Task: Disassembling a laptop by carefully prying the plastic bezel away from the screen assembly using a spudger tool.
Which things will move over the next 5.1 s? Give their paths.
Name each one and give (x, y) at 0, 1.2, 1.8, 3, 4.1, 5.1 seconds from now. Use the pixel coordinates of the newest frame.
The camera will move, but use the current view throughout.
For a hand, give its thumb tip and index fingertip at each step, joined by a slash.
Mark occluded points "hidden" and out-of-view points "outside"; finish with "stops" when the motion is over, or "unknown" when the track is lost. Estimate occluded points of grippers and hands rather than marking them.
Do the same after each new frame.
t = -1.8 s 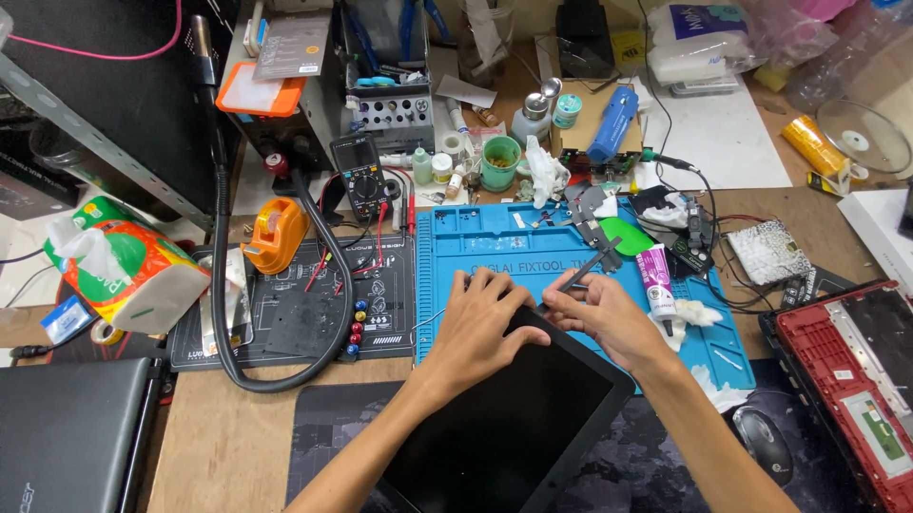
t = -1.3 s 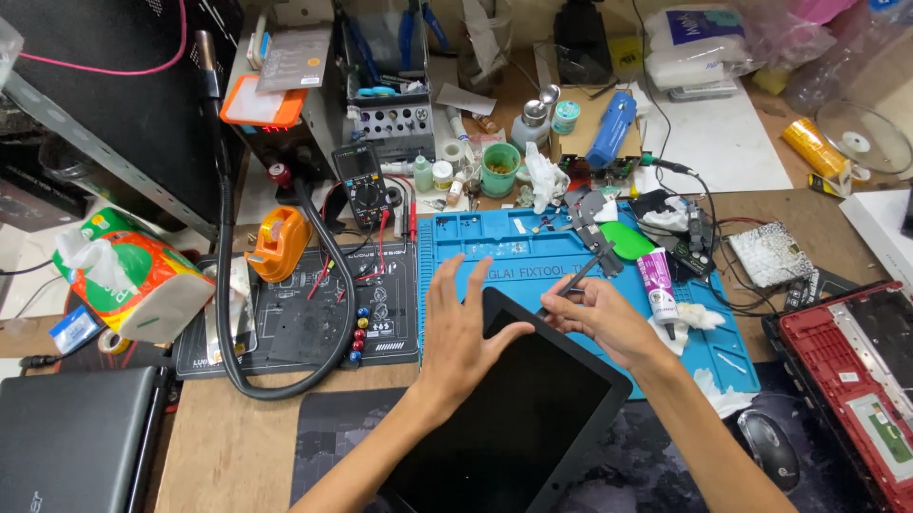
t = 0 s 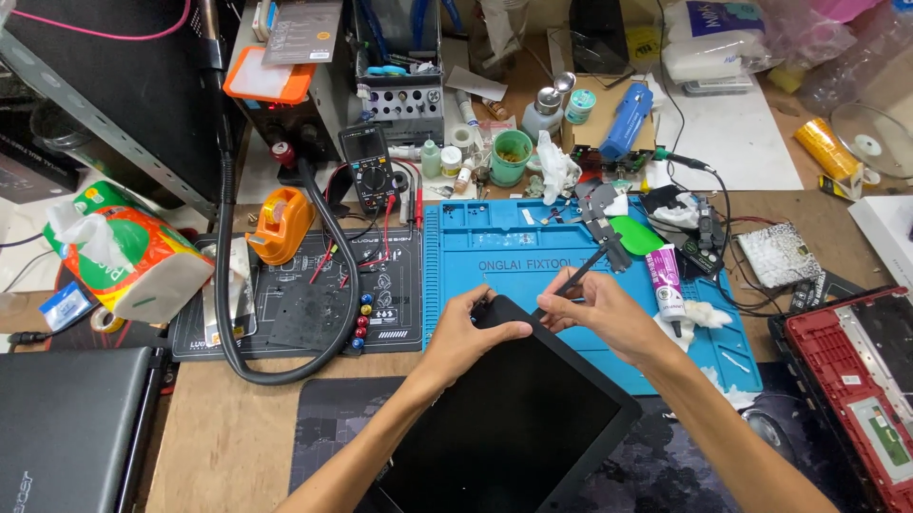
black laptop screen assembly: (506, 423) (504, 424) (507, 426) (498, 400) (489, 296) (487, 279)
black plastic spudger: (573, 279) (560, 271) (560, 263) (566, 270) (649, 261) (654, 266)
left hand: (529, 332)/(501, 322) (530, 329)/(506, 320) (531, 331)/(507, 319) (470, 330)/(452, 298) (536, 259)/(531, 241) (552, 270)/(550, 242)
right hand: (540, 300)/(543, 304) (526, 290)/(527, 292) (512, 296)/(516, 295) (566, 288)/(552, 301) (633, 290)/(609, 308) (639, 292)/(610, 309)

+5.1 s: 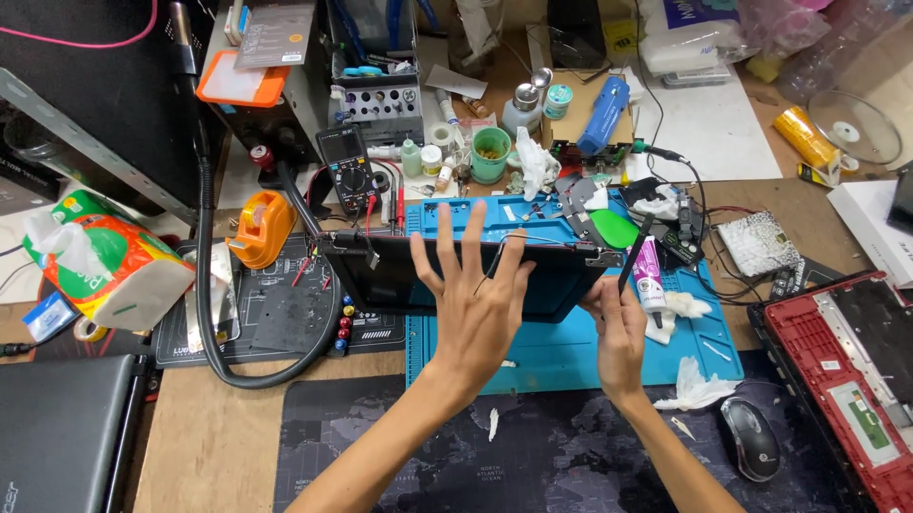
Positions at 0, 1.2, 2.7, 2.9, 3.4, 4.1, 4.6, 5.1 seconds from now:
black plastic spudger: (631, 258) (707, 242) (640, 210) (625, 223) (601, 254) (584, 248) (581, 266) (612, 215)
left hand: (527, 265)/(523, 237) (580, 277)/(573, 248) (570, 287)/(554, 256) (568, 285)/(554, 254) (573, 279)/(553, 254) (571, 274)/(553, 247) (567, 278)/(555, 253) (571, 281)/(556, 260)
right hand: (617, 285)/(589, 303) (627, 256)/(620, 246) (582, 252)/(583, 234) (576, 258)/(574, 245) (577, 262)/(569, 265) (583, 256)/(552, 254) (582, 269)/(566, 259) (571, 251)/(571, 243)

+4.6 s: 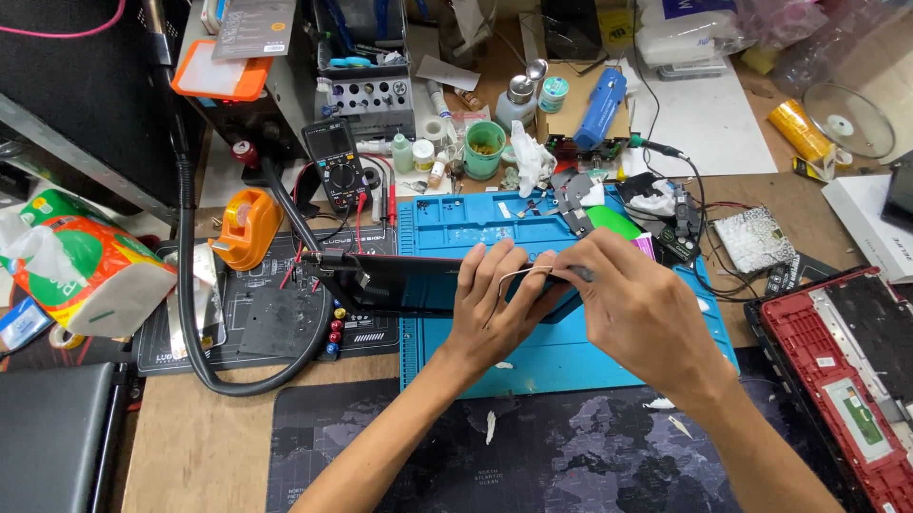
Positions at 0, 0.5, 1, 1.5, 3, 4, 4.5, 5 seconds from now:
black laptop screen assembly: (449, 286) (452, 286) (456, 289) (446, 290) (470, 282) stops
black plastic spudger: (578, 271) (611, 218) (600, 197) (611, 201) (563, 192) (533, 168) (518, 167) (501, 171)
left hand: (562, 280)/(551, 255) (566, 283)/(552, 263) (565, 293)/(555, 269) (547, 292)/(535, 261) (501, 270)/(482, 239) (501, 267)/(484, 233) (480, 269)/(466, 232) (408, 273)/(385, 238)
right hand: (578, 273)/(563, 263) (568, 255)/(567, 247) (562, 252)/(564, 250) (562, 249)/(564, 245) (528, 244)/(522, 233) (499, 216)/(491, 207) (488, 219)/(475, 208) (473, 227)/(463, 210)

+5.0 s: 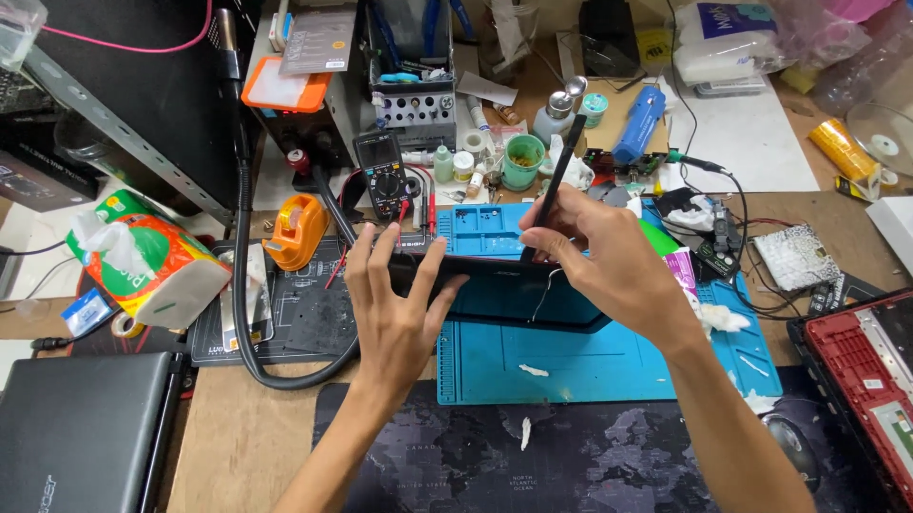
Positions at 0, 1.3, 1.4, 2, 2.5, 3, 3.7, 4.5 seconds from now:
black plastic spudger: (556, 181) (461, 169) (455, 167) (421, 163) (430, 167) (417, 165) (426, 163) (396, 210)
left hand: (457, 278)/(439, 243) (460, 271)/(399, 239) (463, 271)/(399, 237) (459, 269)/(401, 233) (457, 266)/(402, 227) (452, 263)/(400, 228) (457, 269)/(401, 236) (452, 267)/(401, 241)
right hand: (527, 234)/(517, 217) (446, 220)/(436, 210) (439, 216)/(430, 207) (400, 210)/(399, 205) (422, 214)/(419, 213) (406, 214)/(405, 211) (410, 215)/(405, 210) (406, 238)/(390, 227)

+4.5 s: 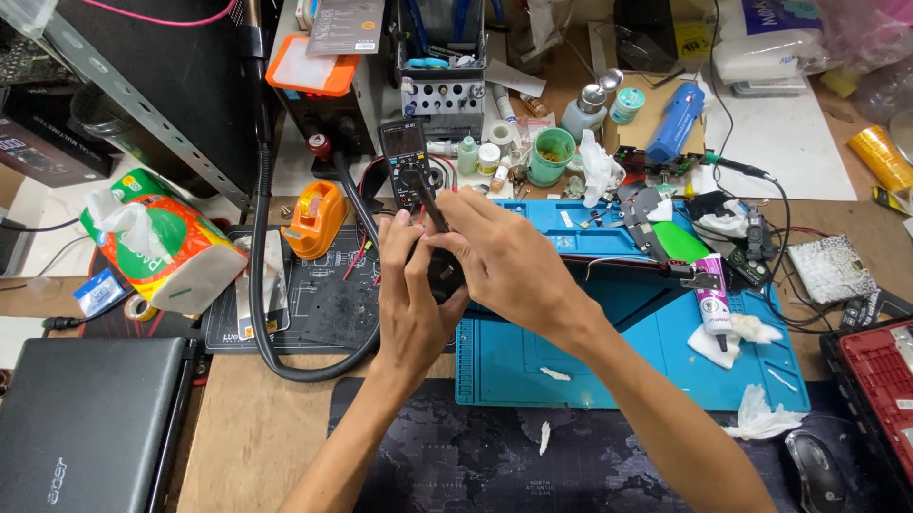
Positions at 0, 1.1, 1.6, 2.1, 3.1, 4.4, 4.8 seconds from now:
black laptop screen assembly: (553, 291) (544, 294) (545, 294) (549, 284) (555, 293) (533, 342) (533, 341)
black plastic spudger: (431, 204) (473, 157) (497, 164) (821, 272) (746, 278) (665, 238) (657, 235)
left hand: (481, 265)/(431, 236) (463, 258)/(431, 225) (459, 264)/(434, 225) (457, 255)/(440, 217) (459, 253)/(431, 207) (438, 259)/(444, 255) (451, 254)/(449, 263)
right hand: (440, 233)/(423, 221) (450, 210)/(447, 204) (464, 201)/(456, 199) (756, 291)/(681, 288) (670, 276)/(706, 307) (628, 265)/(654, 276) (619, 258)/(647, 267)

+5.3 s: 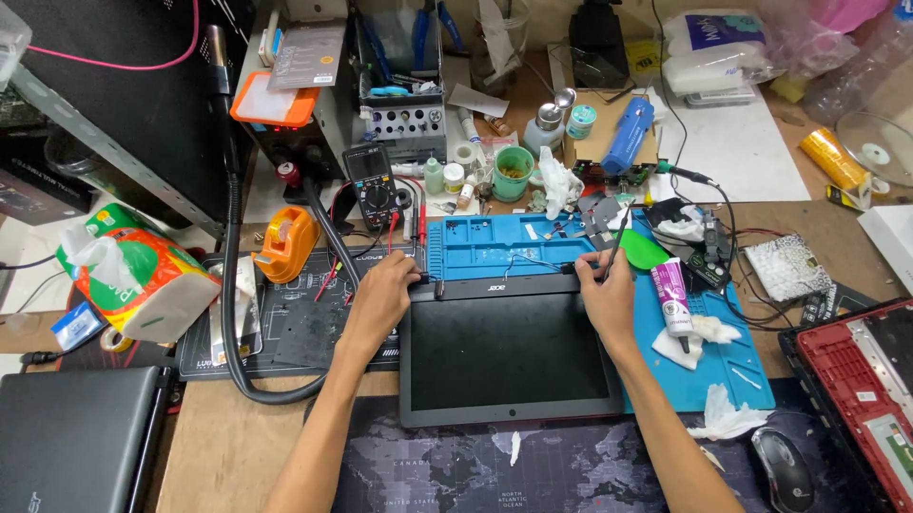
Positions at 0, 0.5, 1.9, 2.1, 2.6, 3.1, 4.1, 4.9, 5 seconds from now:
black plastic spudger: (618, 239) (613, 243) (602, 234) (614, 234) (613, 234) (606, 230) (617, 228) (566, 221) (557, 224)
left hand: (418, 273)/(419, 283) (418, 273)/(418, 282) (417, 266)/(418, 276) (419, 267)/(419, 276) (420, 270)/(421, 278) (417, 270)/(420, 278) (414, 265)/(424, 268) (415, 258)/(417, 257) (415, 255)/(416, 256)
right hand: (582, 263)/(598, 269) (584, 262)/(594, 271) (579, 258)/(592, 258) (579, 256)/(594, 259) (578, 255)/(595, 258) (577, 254)/(592, 257) (574, 255)/(599, 260) (582, 248)/(566, 228) (578, 248)/(567, 227)

